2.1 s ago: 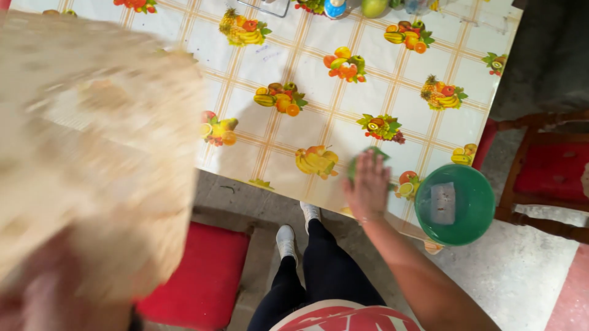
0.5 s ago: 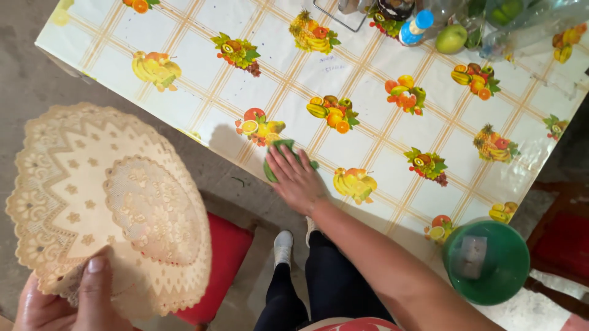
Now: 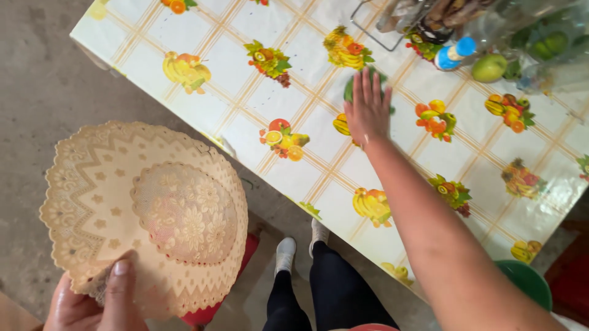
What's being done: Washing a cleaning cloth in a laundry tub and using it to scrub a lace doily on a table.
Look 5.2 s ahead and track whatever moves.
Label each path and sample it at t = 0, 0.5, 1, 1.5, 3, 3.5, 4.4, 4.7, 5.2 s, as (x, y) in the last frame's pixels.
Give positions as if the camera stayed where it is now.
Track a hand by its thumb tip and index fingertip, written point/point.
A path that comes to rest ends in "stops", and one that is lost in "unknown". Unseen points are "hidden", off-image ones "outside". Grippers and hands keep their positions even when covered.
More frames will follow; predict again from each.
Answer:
beige oval lace doily with stars: (156, 216) (144, 233) (143, 237) (330, 105) (342, 154) stops
green cleaning cloth: (366, 92) (258, 126) (326, 204) (407, 255) (329, 172) (329, 122) (263, 135) (277, 124) (308, 192)
left hand: (120, 263)/(111, 250) (124, 278)/(102, 261) (92, 275)/(79, 262) (387, 175)/(393, 181) (268, 178)/(249, 146) (266, 178)/(246, 146) (264, 183)/(245, 148) (264, 184)/(247, 150) (260, 179)/(250, 149)
right hand: (345, 104)/(358, 73) (255, 148)/(236, 127) (322, 232)/(308, 205) (389, 272)/(393, 245) (322, 187)/(326, 152) (318, 137)/(322, 104) (268, 155)/(253, 127) (275, 141)/(261, 113) (312, 212)/(293, 191)

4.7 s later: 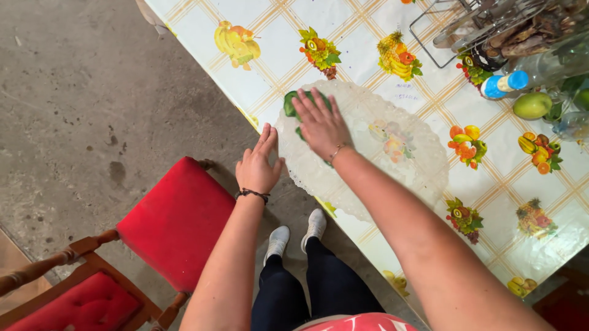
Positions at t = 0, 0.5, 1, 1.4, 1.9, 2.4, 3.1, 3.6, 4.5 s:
green cleaning cloth: (306, 110) (322, 180) (407, 160) (353, 181) (354, 120) (390, 125) (310, 160) (412, 175) (417, 239)
right hand: (300, 127)/(293, 98) (322, 200)/(308, 177) (398, 167)/(410, 143) (345, 199)/(347, 169) (343, 132)/(354, 101) (373, 133)/(388, 106) (306, 179)/(299, 152) (394, 185)/(410, 163) (408, 250)/(412, 231)

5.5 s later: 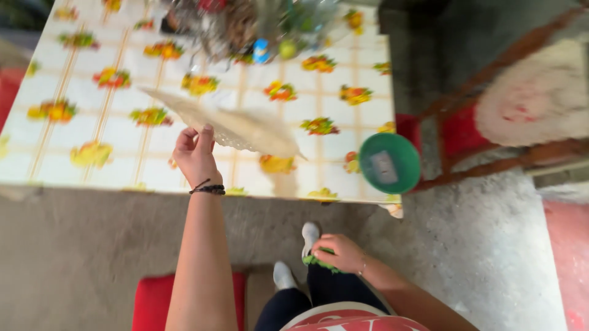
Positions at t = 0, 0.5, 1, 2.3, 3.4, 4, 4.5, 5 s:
beige oval lace doily with stars: (230, 127) (370, 89) outside (503, 105) (487, 102) (507, 93) (504, 98) (512, 88)
green cleaning cloth: (324, 260) (405, 261) (566, 213) outside (563, 160) (580, 151) (576, 150) (564, 152)
left hand: (207, 127)/(201, 132) (432, 54)/(425, 41) outside (521, 128)/(513, 133) (483, 132)/(484, 132) (503, 115)/(502, 117) (543, 111)/(545, 99) (554, 129)/(582, 114)
right hand: (316, 255)/(314, 253) (400, 235)/(394, 243) (580, 182)/(529, 165) outside (562, 132)/(547, 145) (588, 137)/(580, 139) (576, 142)/(578, 140) (555, 147)/(555, 144)

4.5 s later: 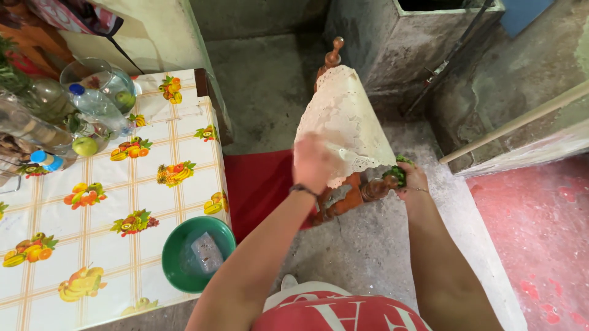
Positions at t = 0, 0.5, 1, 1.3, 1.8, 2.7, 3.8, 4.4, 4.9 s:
green cleaning cloth: (398, 172) (391, 174) (393, 184) (405, 189) (293, 247) outside outside stops
left hand: (327, 155)/(325, 143) (352, 166)/(371, 145) (353, 162)/(368, 133) (333, 173)/(335, 143) (248, 282)/(247, 264) outside/(81, 329) outside outside outside
right hand: (398, 162)/(401, 159) (386, 170)/(386, 166) (399, 168)/(396, 161) (417, 176)/(417, 171) (300, 233)/(294, 224) outside/(47, 316) outside outside outside

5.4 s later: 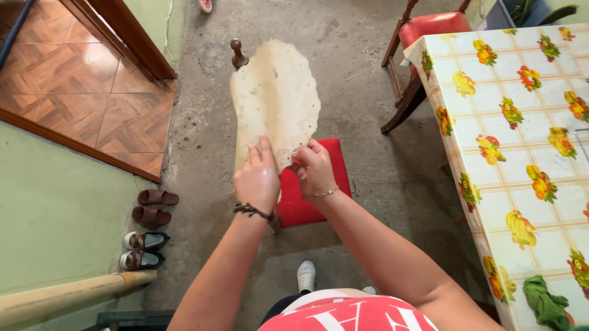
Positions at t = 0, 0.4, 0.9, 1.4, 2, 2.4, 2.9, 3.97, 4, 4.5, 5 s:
cream oval floral lace doily: (272, 109) (259, 69) (275, 34) (450, 120) (489, 183) stops
small grey-lilac sponge: outside outside outside outside outside outside outside (466, 233) (475, 240) (477, 238) (458, 193)
left hand: (269, 164)/(257, 137) (234, 120)/(224, 105) (244, 46)/(249, 22) (447, 96)/(451, 99) (435, 164)/(426, 153) (457, 213)/(471, 200) (454, 223)/(464, 217) (466, 174)/(464, 149) (466, 174)/(463, 150) (468, 175)/(464, 149) (462, 165)/(463, 146)
right hand: (297, 152)/(296, 145) (295, 153)/(281, 154) (351, 130)/(314, 135) (489, 185)/(488, 179) (557, 262)/(563, 263) outside/(526, 323) outside (472, 225)/(495, 216) (475, 229)/(500, 223) (478, 224)/(502, 214) (469, 189)/(475, 174)

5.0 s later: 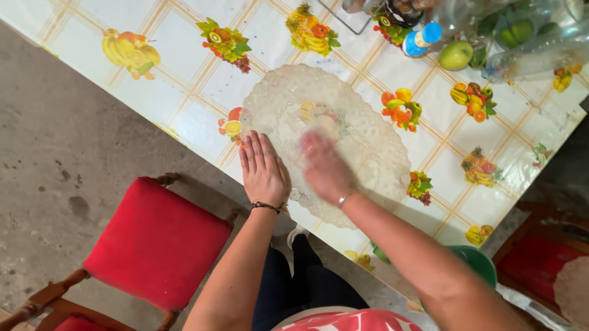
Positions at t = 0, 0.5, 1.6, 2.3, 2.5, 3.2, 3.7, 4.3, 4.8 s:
small grey-lilac sponge: (313, 143) (287, 88) (341, 104) (354, 178) (411, 166) (362, 182) (287, 175) (275, 170) (261, 144)
left hand: (278, 159)/(259, 134) (275, 158)/(256, 133) (277, 157)/(258, 132) (276, 158)/(259, 135) (276, 159)/(259, 135) (273, 159)/(252, 135) (252, 148)/(229, 129) (253, 147)/(240, 126) (254, 149)/(241, 126)
right hand: (310, 167)/(305, 139) (290, 108)/(280, 82) (318, 132)/(338, 97) (325, 203)/(348, 168) (365, 176)/(400, 153) (341, 196)/(361, 165) (290, 192)/(284, 161) (283, 187)/(274, 159) (277, 154)/(261, 131)

